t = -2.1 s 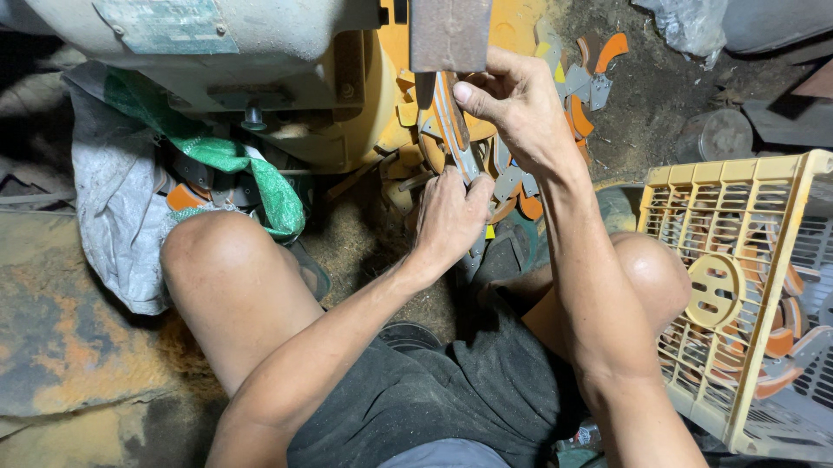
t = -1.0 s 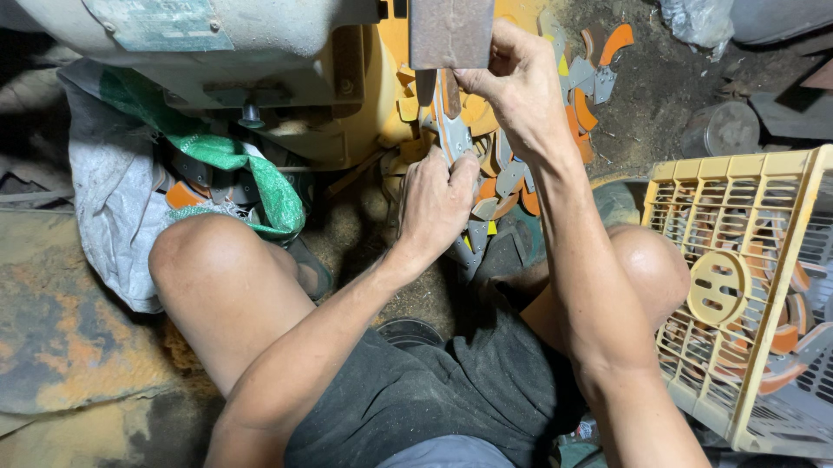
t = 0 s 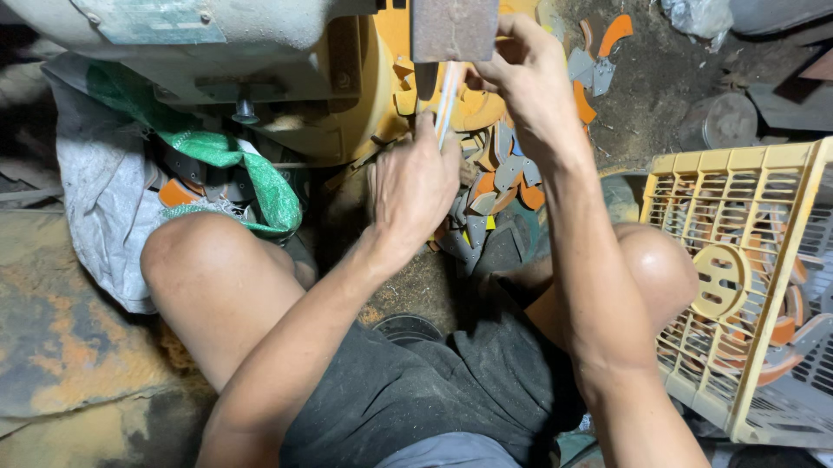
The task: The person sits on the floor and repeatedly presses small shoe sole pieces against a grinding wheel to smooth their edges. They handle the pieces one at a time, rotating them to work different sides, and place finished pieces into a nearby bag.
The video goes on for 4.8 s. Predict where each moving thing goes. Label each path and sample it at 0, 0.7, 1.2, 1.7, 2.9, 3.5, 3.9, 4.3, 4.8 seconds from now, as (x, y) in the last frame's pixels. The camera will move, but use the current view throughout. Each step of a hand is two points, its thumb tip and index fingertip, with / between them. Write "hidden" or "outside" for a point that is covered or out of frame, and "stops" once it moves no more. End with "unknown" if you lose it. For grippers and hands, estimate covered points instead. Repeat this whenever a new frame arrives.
curved brown-and-orange sole piece with gray plate: (449, 94) (486, 102) (471, 65) (457, 67) (450, 84) (449, 89) (446, 95) (445, 102) (443, 106)
left hand: (443, 139)/(429, 144) (459, 184)/(442, 155) (462, 99)/(463, 107) (457, 78)/(465, 94) (464, 88)/(478, 96) (470, 105)/(482, 115) (471, 118)/(483, 122) (471, 130)/(479, 132) (476, 146)/(481, 143)
right hand: (471, 56)/(471, 24) (484, 114)/(487, 119) (506, 46)/(499, 61) (500, 33)/(485, 45) (470, 32)/(479, 42) (461, 54)/(453, 33) (455, 69)/(444, 38) (443, 76)/(435, 51) (442, 93)/(443, 78)

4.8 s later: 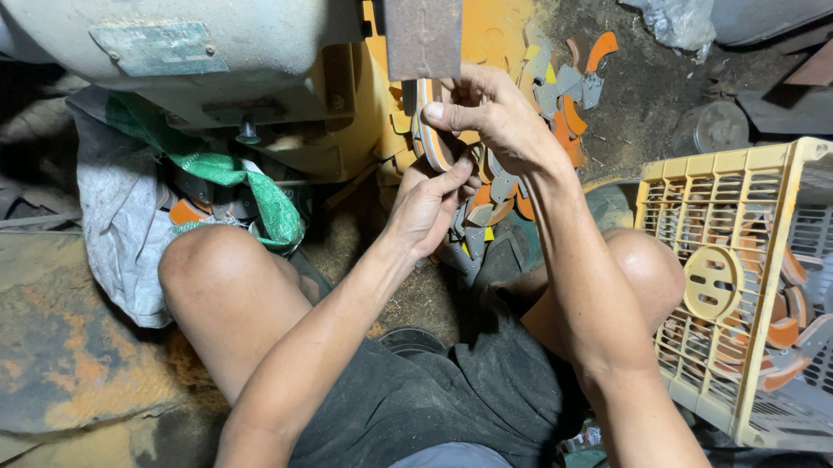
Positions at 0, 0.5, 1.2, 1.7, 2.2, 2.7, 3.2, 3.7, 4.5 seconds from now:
curved brown-and-orange sole piece with gray plate: (431, 126) (435, 118) (481, 154) (439, 111) (432, 105) (425, 113) (424, 115) (418, 123) (416, 129)
left hand: (465, 162)/(470, 159) (465, 142)/(472, 144) (448, 189)/(431, 151) (424, 146)/(406, 167) (419, 139)/(409, 156) (417, 141)/(410, 155) (413, 145)/(405, 155) (404, 149)/(395, 168) (395, 160)/(387, 162)
right hand: (427, 114)/(428, 100) (434, 88)/(429, 80) (518, 69)/(479, 126) (446, 117)/(469, 57) (441, 105)/(463, 47) (438, 105)/(457, 54) (433, 108)/(451, 66) (424, 117)/(440, 71) (420, 131)/(434, 99)

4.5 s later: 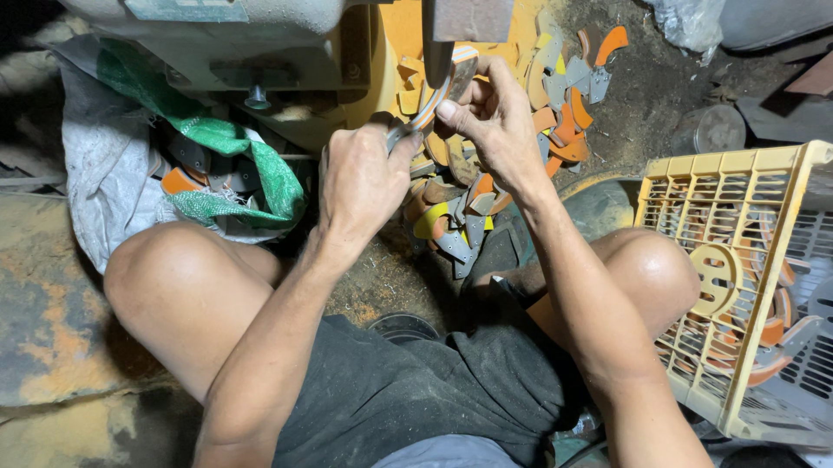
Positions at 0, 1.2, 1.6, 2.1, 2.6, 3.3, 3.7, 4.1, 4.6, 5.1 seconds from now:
curved brown-and-orange sole piece with gray plate: (435, 104) (465, 116) (468, 116) (462, 103) (458, 100) (455, 102) (450, 104) (442, 107) (438, 111) (438, 121)
left hand: (413, 135)/(403, 137) (448, 188)/(435, 140) (444, 138)/(439, 140) (438, 119)/(438, 111) (436, 108)/(438, 109) (429, 106)/(430, 102) (420, 116)/(424, 106) (409, 116)/(414, 107) (400, 118)/(407, 111) (397, 132)/(406, 117)
right hand: (438, 107)/(453, 75) (476, 130)/(488, 75) (483, 97)/(494, 49) (482, 91)/(493, 14) (479, 79)/(487, 21) (472, 80)/(486, 19) (464, 86)/(489, 21) (454, 95)/(487, 43) (443, 113)/(481, 53) (438, 127)/(480, 65)

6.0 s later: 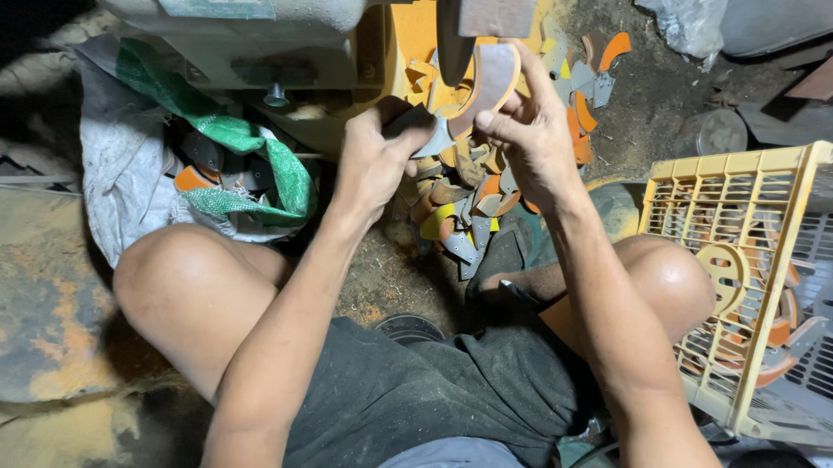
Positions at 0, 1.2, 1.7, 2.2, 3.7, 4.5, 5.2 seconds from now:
curved brown-and-orange sole piece with gray plate: (465, 117) (459, 101) (447, 134) (406, 145) (228, 169) stops
curved yellow sole piece with gray plate: (441, 225) (441, 225) (441, 225) (441, 225) (438, 217) (509, 146) (497, 95)
left hand: (428, 127)/(428, 121) (420, 95)/(424, 109) (411, 136)/(409, 100) (373, 108)/(372, 85) (441, 225)/(433, 214) (505, 209)/(499, 197) (517, 148)/(529, 152)
right hand: (479, 119)/(499, 43) (465, 95)/(497, 24) (477, 139)/(500, 100) (452, 181)/(445, 187) (484, 199)/(492, 165) (518, 112)/(513, 116) (477, 63)/(468, 51)

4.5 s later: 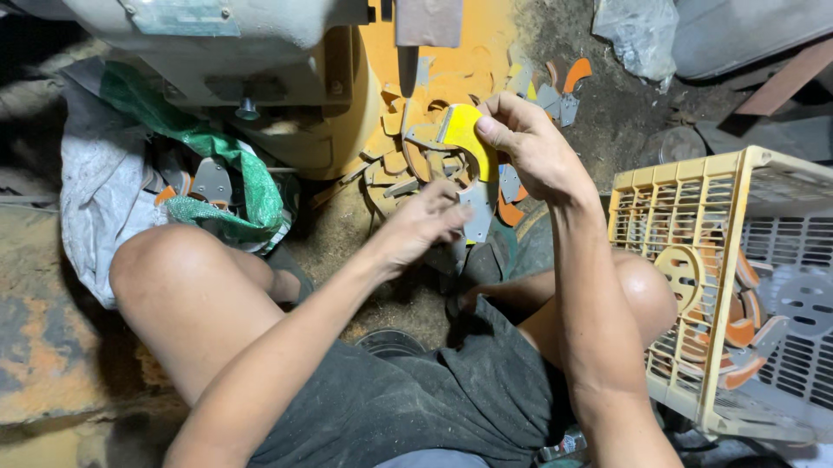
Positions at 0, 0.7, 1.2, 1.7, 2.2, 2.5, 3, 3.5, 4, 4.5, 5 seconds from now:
curved yellow sole piece with gray plate: (474, 153) (461, 109) (464, 109) (474, 140) (456, 120) (454, 120) (453, 120) (448, 126) (445, 125) (441, 123) (438, 112)
left hand: (471, 209)/(468, 200) (483, 156)/(494, 160) (485, 144)/(494, 146) (479, 188)/(479, 174) (446, 182)/(444, 133) (485, 161)/(485, 166) (494, 160)/(486, 155) (484, 198)/(482, 203) (470, 185)/(463, 211) (457, 173)/(450, 197) (451, 157)/(444, 179)
right hand: (479, 122)/(476, 127) (440, 78)/(433, 69) (443, 67)/(440, 65) (478, 107)/(462, 108) (464, 105)/(458, 86) (448, 114)/(445, 80) (450, 101)/(439, 78) (449, 100)/(439, 70) (445, 104)/(441, 66) (440, 97)/(440, 57) (441, 80)/(444, 43)

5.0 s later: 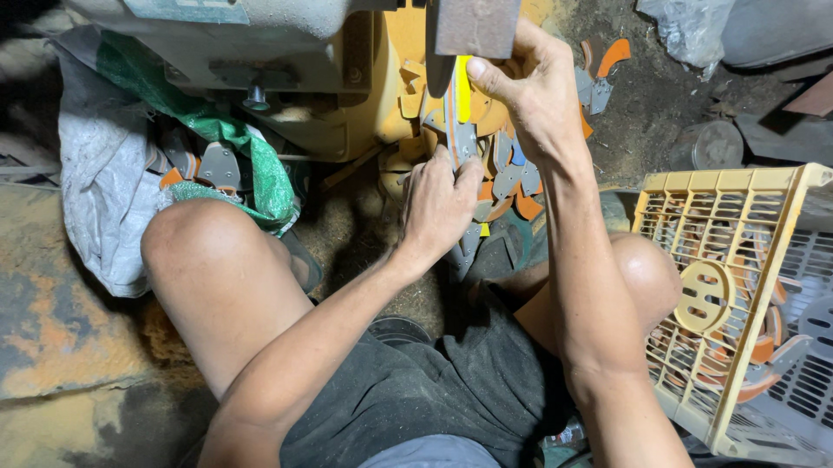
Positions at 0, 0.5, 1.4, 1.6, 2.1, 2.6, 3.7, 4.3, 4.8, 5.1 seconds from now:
curved yellow sole piece with gray plate: (459, 107) (462, 94) (500, 114) (489, 92) (474, 62) (471, 62) (458, 82) (460, 95) (470, 115) (493, 129)
left hand: (471, 158)/(462, 181) (473, 137)/(464, 160) (447, 197)/(430, 162) (472, 141)/(473, 136) (463, 92)/(469, 96) (464, 83)/(484, 88) (477, 101)/(491, 105) (480, 127)/(493, 126) (506, 168)/(506, 163) (450, 173)/(425, 116)
right hand: (465, 72)/(471, 28) (478, 65)/(479, 16) (489, 141)/(492, 140) (512, 76)/(504, 88) (514, 40)/(496, 49) (507, 29)/(497, 56) (470, 53)/(472, 33) (456, 69)/(455, 48) (469, 102)/(478, 105) (528, 80)/(498, 122)

